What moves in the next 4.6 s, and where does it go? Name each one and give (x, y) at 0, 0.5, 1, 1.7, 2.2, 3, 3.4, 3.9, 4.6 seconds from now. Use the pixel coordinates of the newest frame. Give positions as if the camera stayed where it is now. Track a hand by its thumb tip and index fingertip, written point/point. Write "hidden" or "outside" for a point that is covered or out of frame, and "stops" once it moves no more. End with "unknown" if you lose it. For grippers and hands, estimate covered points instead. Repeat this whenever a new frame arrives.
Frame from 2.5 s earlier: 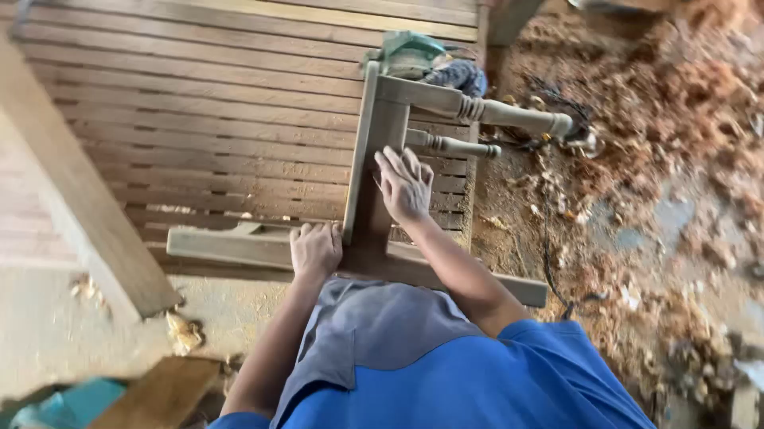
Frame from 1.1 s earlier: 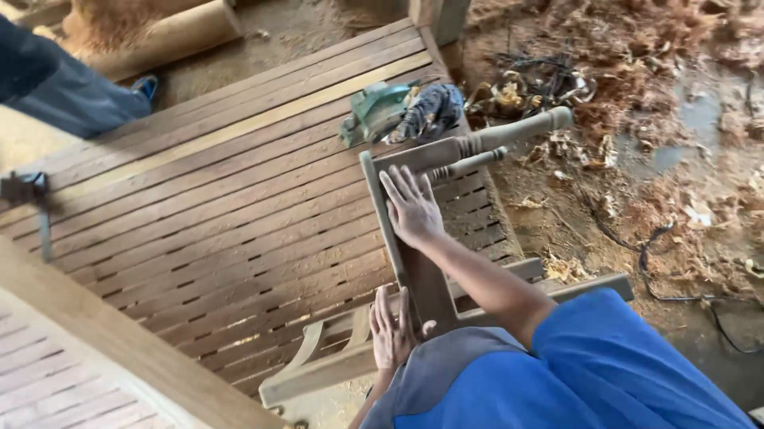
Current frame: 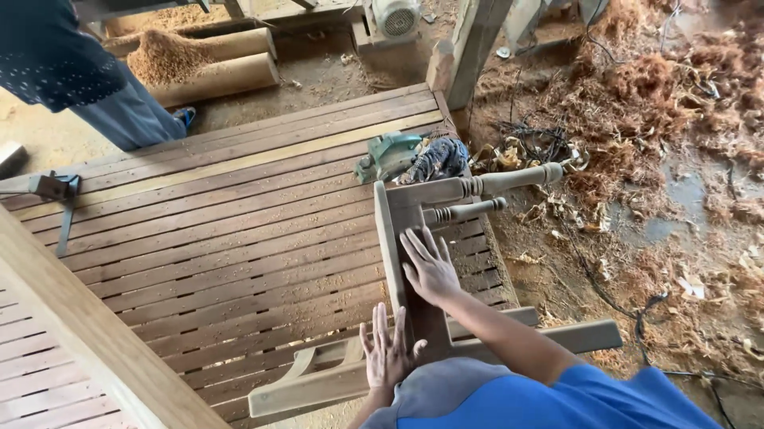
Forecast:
small dark piece of sandpaper: hidden hidden hidden (423, 310) (433, 287) (370, 180) (376, 199) (384, 223) hidden
left hand: (426, 341)/(401, 308) (425, 336)/(402, 303) (422, 337)/(398, 305) (408, 300)/(401, 269) (411, 251)/(374, 227) (406, 342)/(390, 345) (412, 339)/(392, 351) (411, 345)/(392, 357) (408, 351)/(386, 355)
right hand: (403, 265)/(401, 233) (403, 239)/(406, 209) (402, 247)/(398, 220) (412, 308)/(415, 297) (417, 294)/(432, 279) (366, 175)/(379, 173) (372, 198)/(383, 199) (382, 220)/(392, 217) (404, 282)/(411, 285)

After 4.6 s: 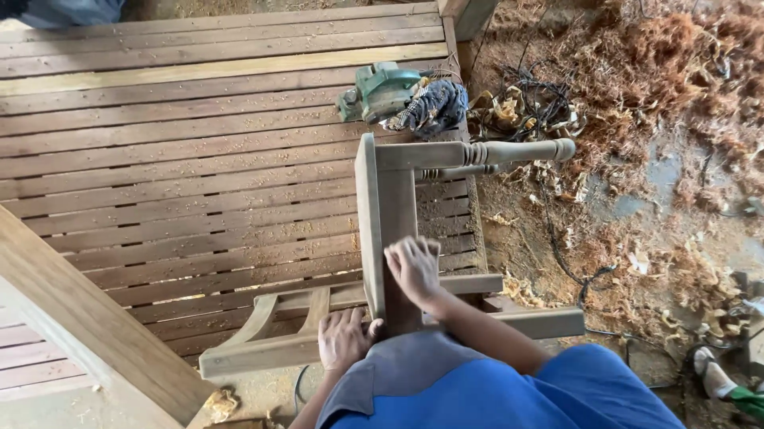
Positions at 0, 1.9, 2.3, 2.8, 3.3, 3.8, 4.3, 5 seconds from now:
left hand: (382, 319)/(357, 317) (396, 249)/(359, 226) (399, 247)/(361, 222) (401, 250)/(357, 224) (394, 249)/(363, 225) (390, 254)/(361, 233) (388, 253)/(357, 233) (394, 253)/(364, 234)
right hand: (387, 250)/(395, 255) (411, 138)/(416, 141) (431, 127)/(438, 123) (433, 137)/(443, 123) (413, 137)/(421, 116) (387, 152)/(389, 128) (393, 152)/(395, 128) (432, 143)/(443, 124)

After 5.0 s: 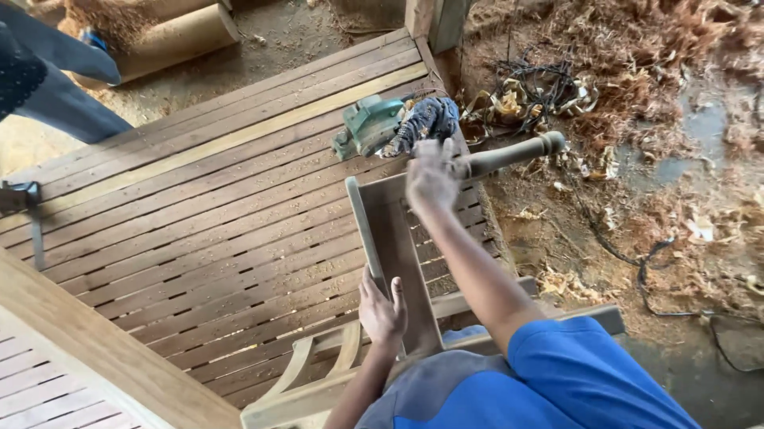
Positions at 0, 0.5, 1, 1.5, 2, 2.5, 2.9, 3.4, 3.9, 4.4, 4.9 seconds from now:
small dark piece of sandpaper: hidden hidden hidden hidden hidden (379, 201) (373, 212) (393, 223) (402, 198) (412, 168) (416, 244)
left hand: (396, 278)/(367, 264) (394, 279)/(367, 264) (392, 279)/(368, 264) (392, 277)/(368, 263) (387, 277)/(369, 259) (394, 276)/(371, 259) (393, 274)/(370, 261) (394, 273)/(371, 259) (422, 188)/(376, 162) (451, 315)/(449, 298) (394, 284)/(357, 262)
right hand: (408, 161)/(417, 139) (395, 167)/(397, 145) (367, 174)/(366, 169) (356, 163)/(362, 161) (362, 175)/(358, 149) (371, 203)/(384, 167) (368, 212)/(370, 176) (380, 229)/(397, 212) (475, 267)/(477, 262) (413, 161)/(415, 156) (361, 187)/(352, 165)

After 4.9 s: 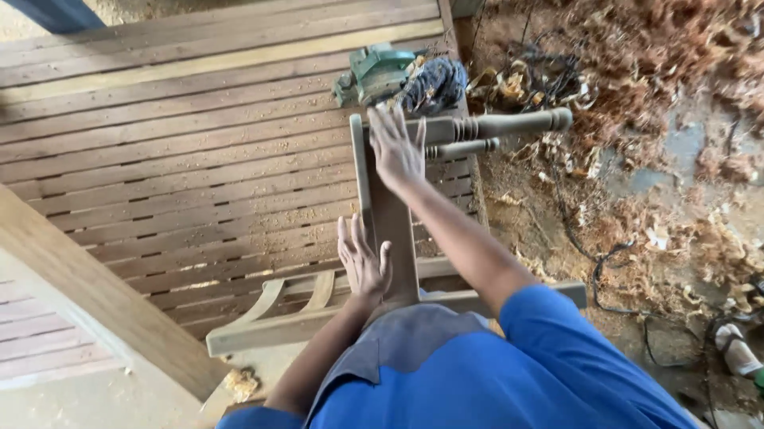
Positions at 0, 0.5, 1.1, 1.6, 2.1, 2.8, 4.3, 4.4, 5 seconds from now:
small dark piece of sandpaper: (415, 210) (402, 279) (402, 274) hidden hidden (352, 112) hidden hidden hidden
left hand: (388, 243)/(353, 214) (359, 203)/(359, 185) (324, 297)/(323, 288) (212, 312)/(234, 320) (215, 317)/(237, 325) (209, 326)/(233, 328) (215, 326)/(237, 327) (217, 327)/(238, 329) (211, 332)/(230, 334)
right hand: (372, 138)/(369, 112) (402, 294)/(391, 275) (383, 271)/(389, 266) (397, 281)/(395, 281) (385, 254)/(387, 255) (345, 109)/(358, 114) (400, 265)/(393, 271) (396, 258)/(404, 259) (378, 128)/(391, 130)

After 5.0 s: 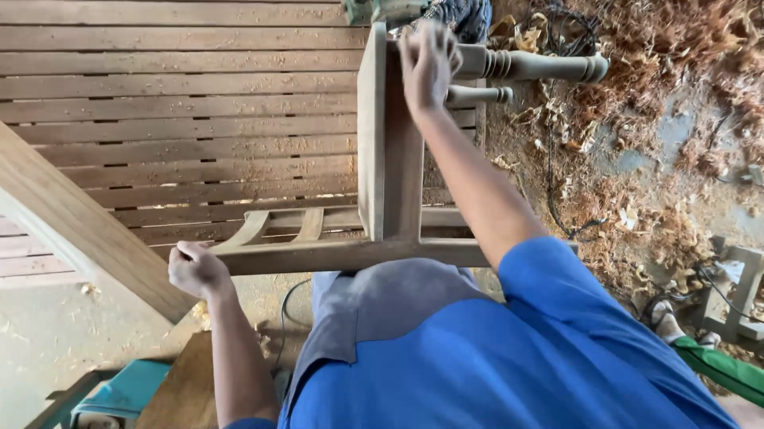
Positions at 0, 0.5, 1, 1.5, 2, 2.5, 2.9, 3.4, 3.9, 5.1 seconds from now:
wooden chair with turned legs: (401, 149) (415, 144) (415, 144) (365, 134) (320, 141) (408, 146) (404, 130) (388, 102) (401, 112) (438, 135)
small dark piece of sandpaper: hidden (480, 234) (465, 182) (410, 237) (193, 245) (300, 159) (398, 79) (450, 40) (359, 32) hidden
left hand: (182, 245)/(203, 251) (411, 175)/(383, 140) (444, 251)/(443, 224) (153, 233)/(168, 216) (126, 255)/(171, 199) (238, 220)/(219, 212) (296, 201)/(283, 197) (378, 159)/(373, 126) (405, 157)/(386, 116) (431, 64)/(404, 52)
right hand: (396, 48)/(411, 52) (475, 232)/(472, 234) (451, 171)/(455, 170) (392, 232)/(391, 232) (200, 229)/(209, 235) (402, 252)/(399, 246) (390, 75)/(400, 70) (458, 36)/(461, 23) (364, 38)/(365, 20) (473, 43)/(471, 29)

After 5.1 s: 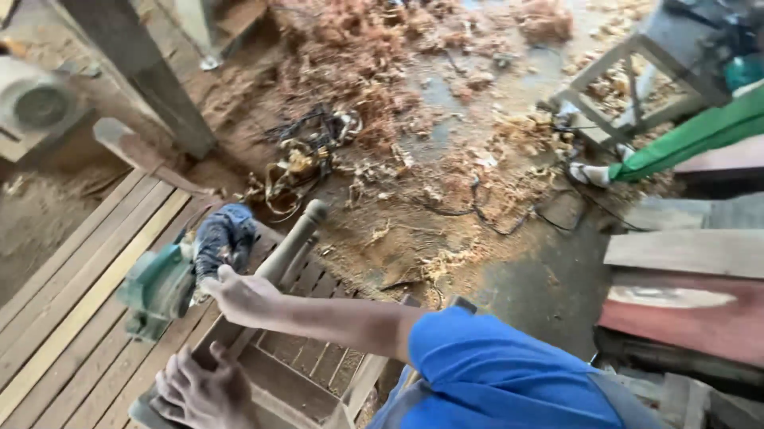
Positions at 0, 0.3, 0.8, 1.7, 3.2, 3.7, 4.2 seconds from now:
wooden chair with turned legs: (269, 399) (274, 400) (283, 406) (277, 410) outside outside outside
small dark piece of sandpaper: hidden hidden hidden hidden (254, 350) (239, 272) hidden
left hand: (214, 339)/(190, 349) (216, 333)/(193, 344) (223, 335)/(199, 344) (217, 338)/(192, 348) (243, 347)/(243, 353) (206, 336)/(187, 333) (198, 334)/(189, 345)
right hand: (224, 293)/(211, 288) (227, 291)/(220, 289) (227, 297)/(223, 294) (231, 308)/(222, 300) (247, 372)/(234, 340) (235, 289)/(239, 283) (229, 298)/(239, 292)

